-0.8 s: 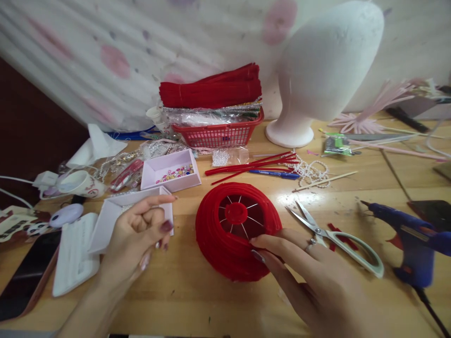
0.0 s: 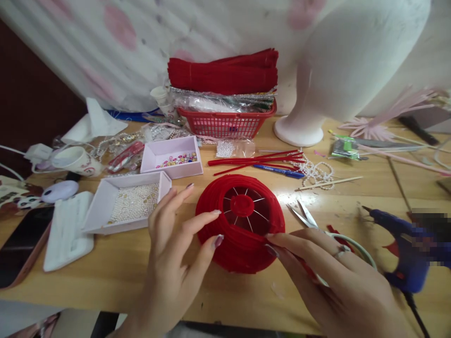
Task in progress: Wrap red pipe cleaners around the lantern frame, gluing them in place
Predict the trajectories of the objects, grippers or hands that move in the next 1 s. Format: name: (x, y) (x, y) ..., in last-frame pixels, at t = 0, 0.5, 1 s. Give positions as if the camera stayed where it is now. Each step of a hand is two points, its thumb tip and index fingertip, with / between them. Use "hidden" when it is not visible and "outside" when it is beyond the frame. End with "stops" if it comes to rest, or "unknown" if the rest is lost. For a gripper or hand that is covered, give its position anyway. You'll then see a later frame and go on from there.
red pipe-cleaner lantern: (240, 223) (239, 222) (231, 214)
single red pipe cleaner: (289, 255) (300, 233) (294, 227)
left hand: (205, 231)/(217, 215) (240, 252)/(216, 203) (225, 243)/(235, 218)
right hand: (282, 248)/(269, 237) (298, 240)/(268, 235) (290, 234)/(254, 226)

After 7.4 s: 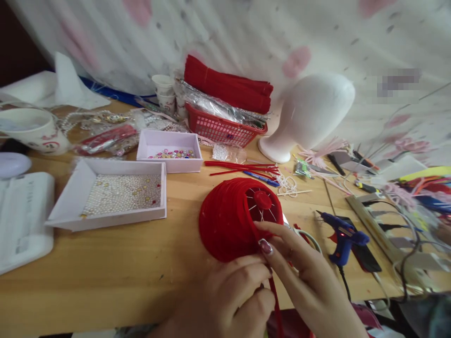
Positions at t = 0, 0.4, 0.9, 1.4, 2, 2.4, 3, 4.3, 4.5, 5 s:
red pipe-cleaner lantern: (240, 221) (242, 222) (248, 218) (253, 213) (257, 212) (257, 213) (270, 217) (263, 220) stops
single red pipe cleaner: (272, 284) (276, 249) (279, 239) hidden hidden hidden hidden hidden hidden hidden
left hand: (264, 294)/(277, 294) (233, 259)/(245, 235) (241, 236)/(239, 199) (232, 230)/(247, 201) (230, 227)/(243, 203) (232, 230)/(245, 195) (284, 206)/(278, 203) (200, 150)/(202, 146) (200, 148)/(203, 140) (207, 148)/(207, 135)
right hand: (265, 246)/(254, 227) (269, 241)/(254, 225) (272, 231)/(253, 222) (272, 228)/(252, 220) (271, 234)/(254, 215) (271, 237)/(249, 225) (269, 240)/(251, 236) (270, 237)/(250, 222) stops

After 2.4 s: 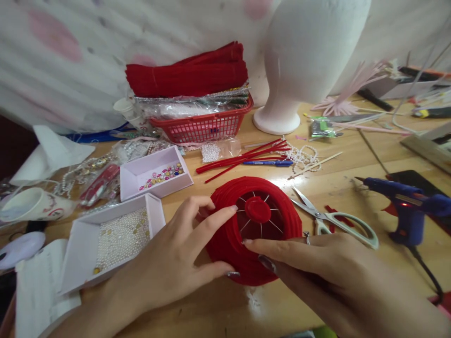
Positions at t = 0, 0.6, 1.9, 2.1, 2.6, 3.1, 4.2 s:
red pipe-cleaner lantern: (253, 229) (271, 231) (262, 237) (260, 235) (260, 236) (262, 236) (259, 230)
left hand: (228, 257)/(233, 209) (282, 217)/(276, 210) (162, 177)/(165, 170) (161, 174)/(166, 161) (162, 176)/(161, 157) (161, 163)/(165, 146) (219, 227)/(235, 215)
right hand: (277, 259)/(242, 254) (277, 262)/(253, 260) (277, 257)/(244, 246) (275, 254)/(243, 247) (276, 255)/(244, 247) (279, 253)/(243, 245) (289, 259)/(256, 249)

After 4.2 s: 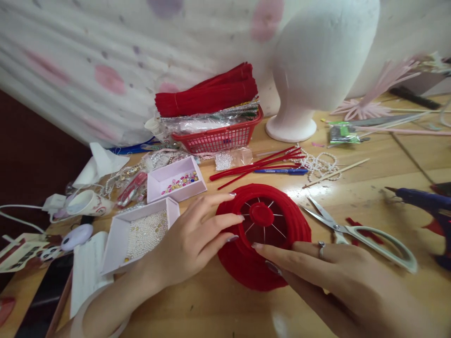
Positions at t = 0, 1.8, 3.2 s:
red pipe-cleaner lantern: (262, 235) (255, 235) (246, 236)
blue hot glue gun: (438, 208) outside (397, 314)
single red pipe cleaner: hidden (300, 294) (300, 318)
left hand: (226, 230)/(240, 220) (231, 273)/(255, 261) (235, 281)/(253, 260)
right hand: (290, 265)/(258, 252) (431, 240)/(447, 225) (369, 337)/(371, 300)

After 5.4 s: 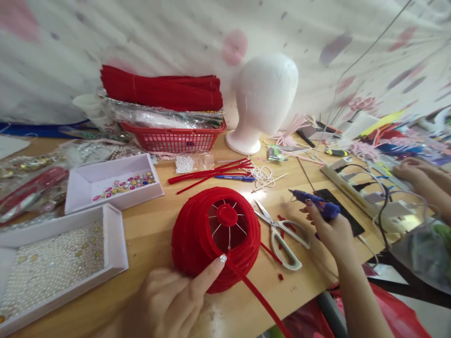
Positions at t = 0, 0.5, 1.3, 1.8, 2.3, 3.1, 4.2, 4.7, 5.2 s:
single red pipe cleaner: (259, 297) (259, 295) (281, 245) (280, 227) (291, 226) (307, 219) (309, 219) (312, 219) (313, 216)
left hand: (197, 288)/(220, 261) (198, 285)/(221, 258) (191, 280)/(206, 267) (199, 259)/(218, 246) (212, 247)/(221, 243) (207, 248)/(205, 223) (212, 241)/(206, 204) (203, 237)/(205, 203) (211, 247)/(211, 207)
right hand: (306, 202)/(303, 211) (289, 310)/(277, 263) (283, 247)/(244, 249) (274, 232)/(243, 242) (268, 230)/(240, 239) (271, 235)/(239, 242) (271, 233)/(239, 242) (268, 232)/(238, 243) (269, 230)/(240, 240)

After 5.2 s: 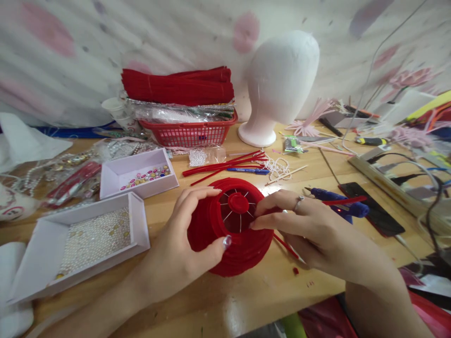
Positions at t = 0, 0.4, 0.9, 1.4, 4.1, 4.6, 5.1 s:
red pipe-cleaner lantern: (230, 226) (231, 227) (231, 227) (231, 226) (231, 218) stops
single red pipe cleaner: (330, 203) (330, 200) (326, 201) (319, 201) (288, 191) stops
left hand: (221, 232)/(221, 194) (223, 235)/(224, 198) (223, 234)/(224, 202) (223, 234)/(224, 202) (203, 250)/(210, 238) unknown
right hand: (280, 218)/(250, 226) (279, 219)/(248, 228) (276, 219)/(247, 228) (274, 217)/(247, 227) (273, 232)/(251, 227) (267, 229)/(250, 229) (272, 229)/(253, 229)

